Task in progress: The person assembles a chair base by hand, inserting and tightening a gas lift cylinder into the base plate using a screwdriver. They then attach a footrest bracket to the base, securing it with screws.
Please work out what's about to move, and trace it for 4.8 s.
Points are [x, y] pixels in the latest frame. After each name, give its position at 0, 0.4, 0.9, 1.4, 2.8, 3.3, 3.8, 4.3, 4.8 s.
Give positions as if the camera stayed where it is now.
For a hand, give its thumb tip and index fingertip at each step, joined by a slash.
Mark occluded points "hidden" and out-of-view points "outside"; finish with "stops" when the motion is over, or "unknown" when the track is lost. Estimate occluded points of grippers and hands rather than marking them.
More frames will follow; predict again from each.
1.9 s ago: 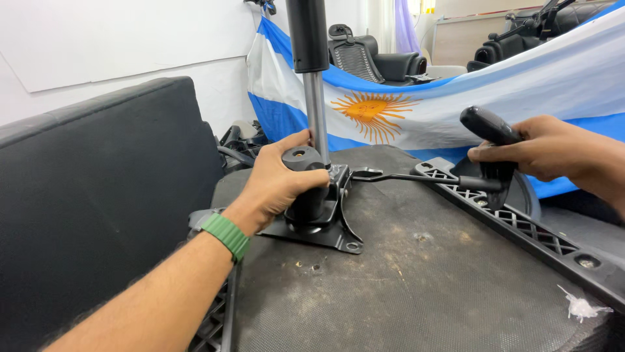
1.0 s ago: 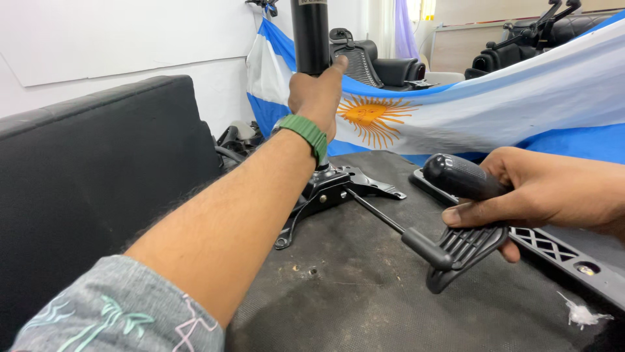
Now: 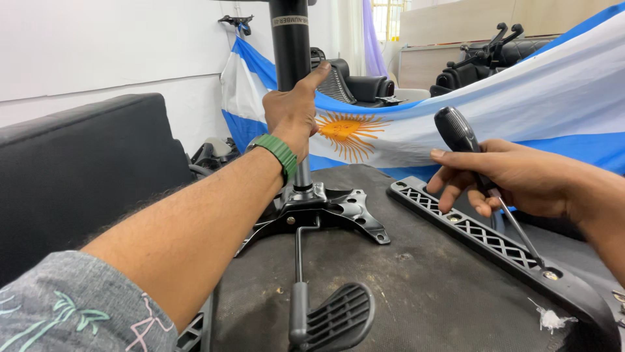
black chair base plate with gas lift cylinder and lever: [303, 184] [304, 185] [315, 187] [317, 188] [312, 187] [309, 188] [309, 189] [309, 189] [315, 188]
black-handled screwdriver: [478, 174] [462, 176] [439, 185] [416, 194] [386, 202] [383, 206] [383, 205] [383, 206] [390, 213]
left hand: [325, 63]/[308, 97] [328, 66]/[312, 97] [342, 65]/[327, 98] [339, 63]/[332, 103] [335, 52]/[315, 92] [332, 55]/[317, 92] [332, 56]/[307, 97] [331, 58]/[317, 94] [237, 75]/[243, 96]
right hand: [437, 154]/[440, 186] [424, 163]/[421, 186] [401, 186]/[404, 200] [390, 204]/[395, 219] [372, 238]/[385, 237] [370, 240]/[384, 238] [370, 239]/[385, 238] [369, 241]/[383, 239] [373, 242]/[390, 244]

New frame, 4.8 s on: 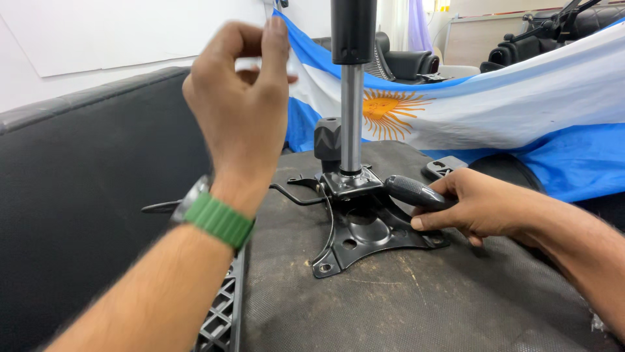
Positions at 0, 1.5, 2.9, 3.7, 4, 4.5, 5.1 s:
black-handled screwdriver: [430, 198] [435, 203] [434, 205] outside hidden hidden hidden
left hand: [283, 39]/[284, 65] [322, 249]/[320, 240] [326, 249]/[320, 244] [524, 222]/[486, 216] [511, 218]/[480, 212] [504, 212]/[477, 209] [501, 209]/[473, 206]
right hand: [409, 227]/[427, 231] [420, 233]/[433, 231] [416, 231]/[434, 228] [609, 230]/[606, 243] [615, 295]/[619, 306] outside outside

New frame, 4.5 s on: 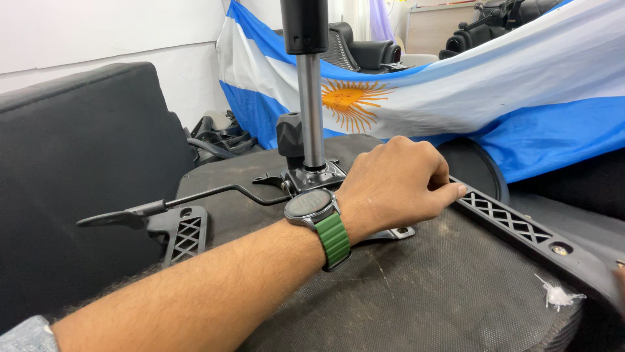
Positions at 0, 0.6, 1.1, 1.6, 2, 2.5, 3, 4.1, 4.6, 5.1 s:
black chair base plate with gas lift cylinder and lever: [314, 163] [314, 163] [314, 163] [307, 165] [303, 148] [307, 163] stops
black-handled screwdriver: hidden hidden [535, 163] [421, 125] [406, 140] [415, 179] [415, 182] [411, 189] [424, 157] [431, 107]
small metal screw with washer: hidden hidden hidden [377, 153] [371, 175] [403, 218] [401, 217] [397, 226] stops
left hand: [461, 192]/[437, 192] [458, 190]/[434, 189] [416, 192]/[399, 190] [367, 234]/[369, 228] [342, 204]/[339, 198] [378, 247]/[374, 199] [375, 242]/[366, 203] [378, 243]/[370, 211] [395, 217]/[391, 208] [399, 226]/[395, 219]
right hand: [579, 289]/[584, 297] [582, 283]/[587, 285] [500, 174]/[503, 177] [386, 156]/[393, 150] [379, 172]/[381, 172] [412, 216]/[404, 214] [407, 214]/[406, 213] [407, 220]/[403, 215] [413, 145]/[406, 160] [431, 103]/[425, 71]

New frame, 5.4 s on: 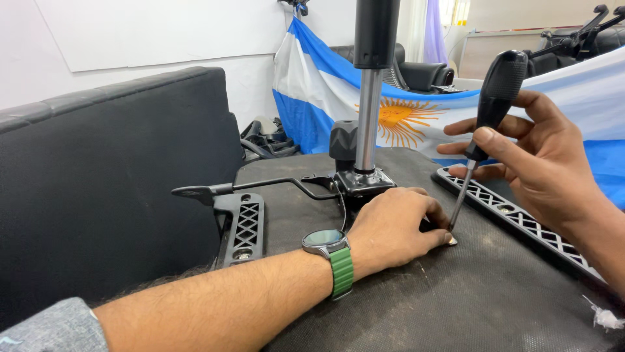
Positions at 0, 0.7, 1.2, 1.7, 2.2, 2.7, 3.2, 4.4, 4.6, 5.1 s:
black-handled screwdriver: [483, 137] [475, 133] [471, 137] [482, 138] [467, 141] [472, 139] [474, 141] [471, 141] [466, 146] [474, 143]
left hand: [448, 240]/[440, 231] [463, 224]/[450, 212] [457, 216]/[454, 207] [462, 213]/[456, 207] [460, 218]/[454, 205] [464, 215]/[459, 205] [465, 217]/[461, 206] [463, 218]/[454, 210] stops
right hand: [483, 133]/[487, 100] [461, 147]/[488, 100] [469, 149]/[464, 119] [469, 156]/[457, 141] [476, 153]/[457, 138] [470, 160]/[456, 137] [468, 163]/[454, 144] [460, 156]/[451, 148] [459, 162]/[449, 149] [460, 162]/[451, 145]

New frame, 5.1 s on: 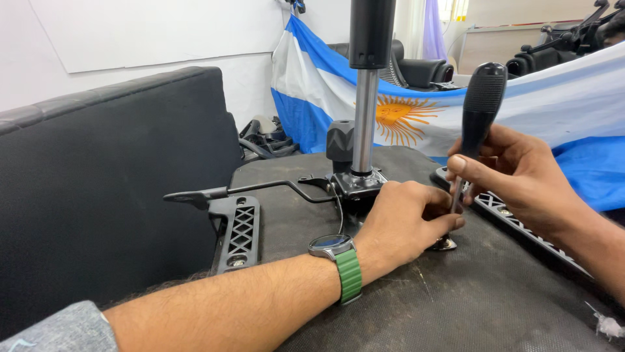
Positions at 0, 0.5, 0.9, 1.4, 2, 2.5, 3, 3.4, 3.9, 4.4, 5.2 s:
black-handled screwdriver: [472, 145] [468, 145] [467, 145] [459, 147] [465, 148] [465, 150] [466, 148] [453, 145] [456, 147] [459, 143] [466, 150]
left hand: [460, 222]/[453, 213] [461, 226]/[453, 213] [461, 230]/[447, 216] [459, 231]/[439, 224] [454, 222]/[442, 210] [458, 230]/[447, 215] stops
right hand: [457, 163]/[449, 146] [461, 164]/[451, 151] [458, 163]/[453, 150] [448, 167]/[446, 158] [449, 166]/[444, 155] [449, 169]/[451, 152] [453, 166]/[446, 154] [458, 161]/[447, 152] [470, 160]/[448, 140] [467, 160]/[449, 142] [450, 172]/[451, 148]

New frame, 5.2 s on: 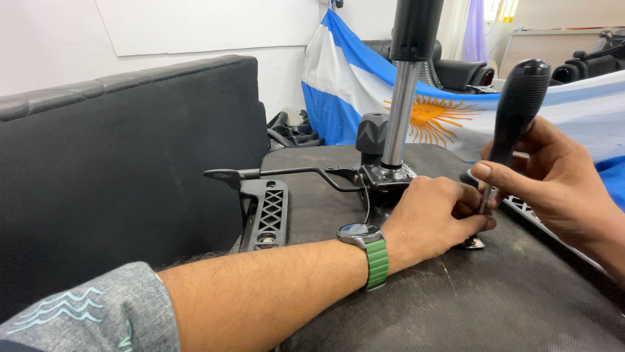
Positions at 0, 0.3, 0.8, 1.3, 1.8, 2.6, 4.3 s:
left hand: [490, 223]/[481, 214] [494, 226]/[485, 215] [491, 227]/[483, 217] [486, 230]/[477, 221] [483, 229]/[473, 222] [482, 230]/[472, 224] [476, 235]/[478, 221]
right hand: [484, 168]/[487, 144] [493, 164]/[486, 153] [498, 159]/[490, 152] [492, 161]/[479, 152] [499, 157]/[477, 146] [489, 165]/[487, 140] unknown

